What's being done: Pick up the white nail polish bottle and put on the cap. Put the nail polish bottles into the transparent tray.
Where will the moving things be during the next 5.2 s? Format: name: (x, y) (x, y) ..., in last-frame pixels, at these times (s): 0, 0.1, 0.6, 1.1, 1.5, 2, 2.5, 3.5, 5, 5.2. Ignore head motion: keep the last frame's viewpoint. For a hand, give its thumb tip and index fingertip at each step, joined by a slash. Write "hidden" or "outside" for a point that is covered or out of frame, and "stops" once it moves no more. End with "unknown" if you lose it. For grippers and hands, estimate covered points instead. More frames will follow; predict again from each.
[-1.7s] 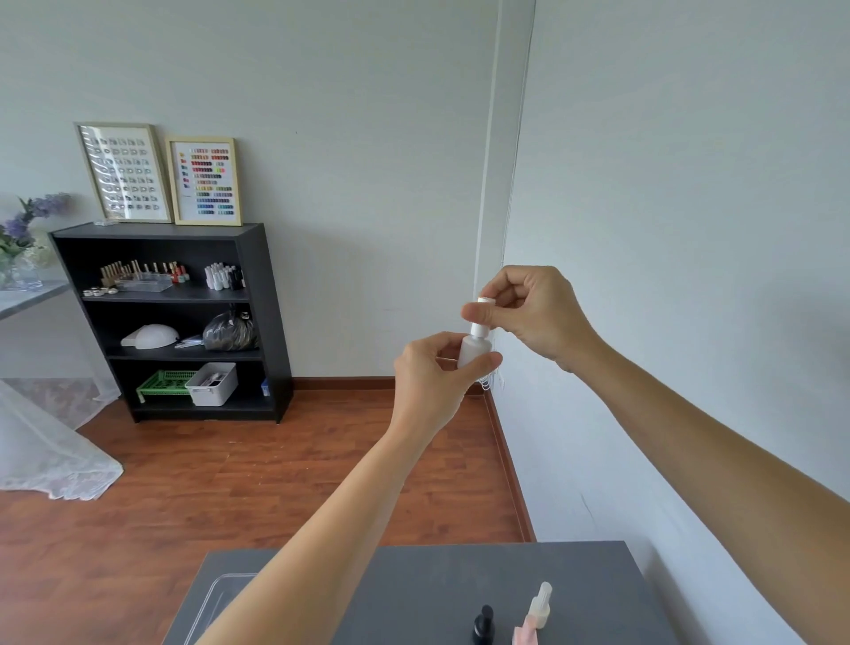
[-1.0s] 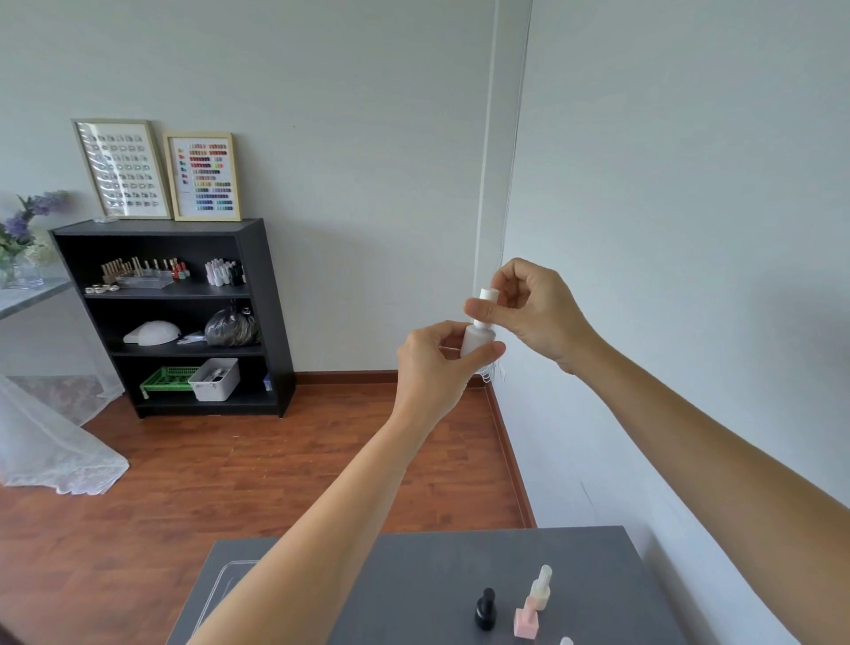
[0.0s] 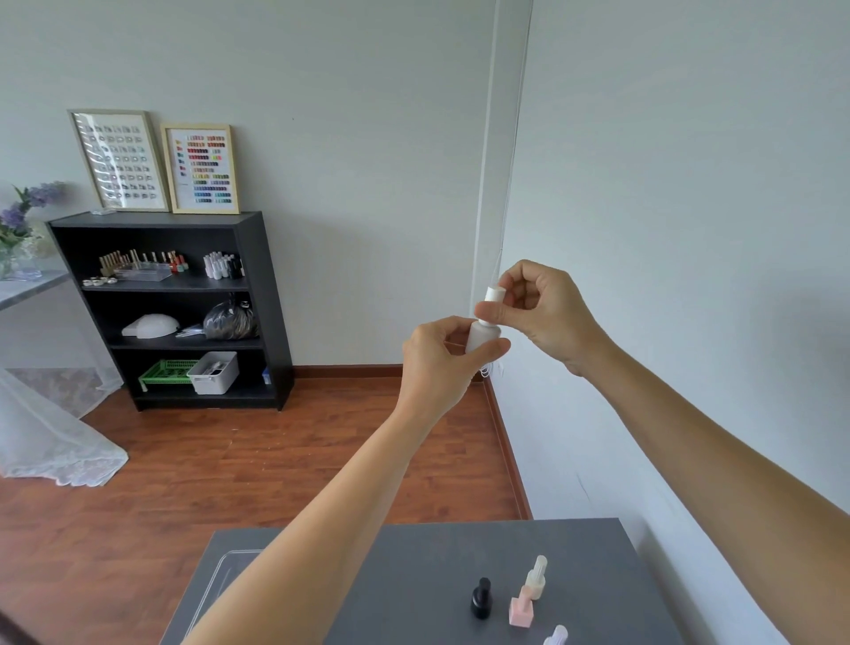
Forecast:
white nail polish bottle: (485, 330) (484, 330) (485, 334) (488, 339) (514, 447) (545, 559) (488, 544) (313, 570) stops
black nail polish bottle: (481, 600) (481, 600) (481, 600) (481, 600) (481, 600) (488, 595) (444, 576) (281, 568) (294, 574) (294, 574)
left hand: (506, 339)/(492, 333) (505, 340)/(491, 333) (506, 344)/(491, 337) (507, 348)/(494, 346) (537, 475)/(517, 436) (479, 597)/(487, 577) (433, 564)/(432, 560) (280, 564)/(281, 553) (533, 564)/(538, 540) (530, 564)/(542, 557)
right hand: (476, 312)/(495, 297) (478, 306)/(489, 287) (488, 302)/(484, 287) (489, 310)/(489, 297) (517, 423)/(519, 414) (553, 542)/(562, 539) (493, 530)/(495, 520) (314, 560)/(310, 560) (568, 644)/(558, 618) (563, 644)/(555, 637)

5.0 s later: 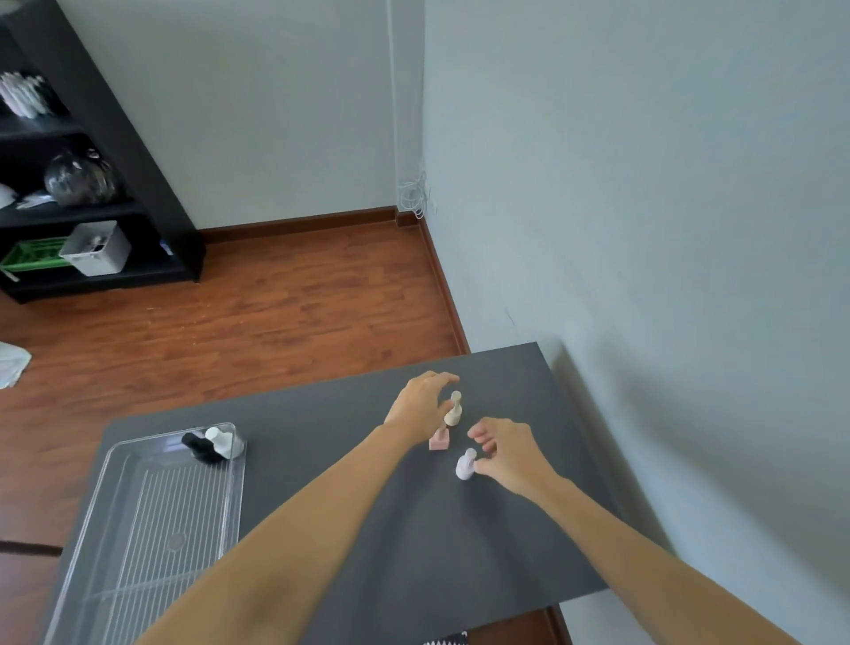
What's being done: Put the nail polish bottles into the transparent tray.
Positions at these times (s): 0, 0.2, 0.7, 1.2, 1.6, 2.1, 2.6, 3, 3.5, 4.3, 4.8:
cream nail polish bottle: (453, 411) (456, 412) (446, 389) (282, 373) (105, 460) (144, 468) (163, 456) stops
lilac nail polish bottle: (465, 465) (467, 464) (485, 420) (327, 371) (156, 436) (163, 456) (180, 451) stops
square pink nail polish bottle: (440, 438) (440, 438) (440, 438) (440, 438) (440, 438) (440, 438) (440, 438) (440, 438) (440, 438) (285, 442) (96, 474)
left hand: (448, 400)/(454, 378) (447, 400)/(460, 391) (436, 376)/(440, 375) (264, 356)/(266, 349) (72, 448)/(80, 444) (114, 460)/(124, 451) (130, 443)/(147, 441) (134, 460)/(128, 434) (162, 585)/(155, 552) (170, 591)/(157, 559) (165, 591)/(159, 562)
right hand: (478, 462)/(471, 441) (474, 461)/(467, 458) (500, 410)/(496, 411) (327, 357)/(325, 359) (149, 420)/(143, 419) (151, 442)/(150, 445) (171, 440)/(168, 444) (170, 437)/(167, 415) (371, 427)/(362, 416) (296, 427)/(299, 421) (109, 455)/(105, 454)

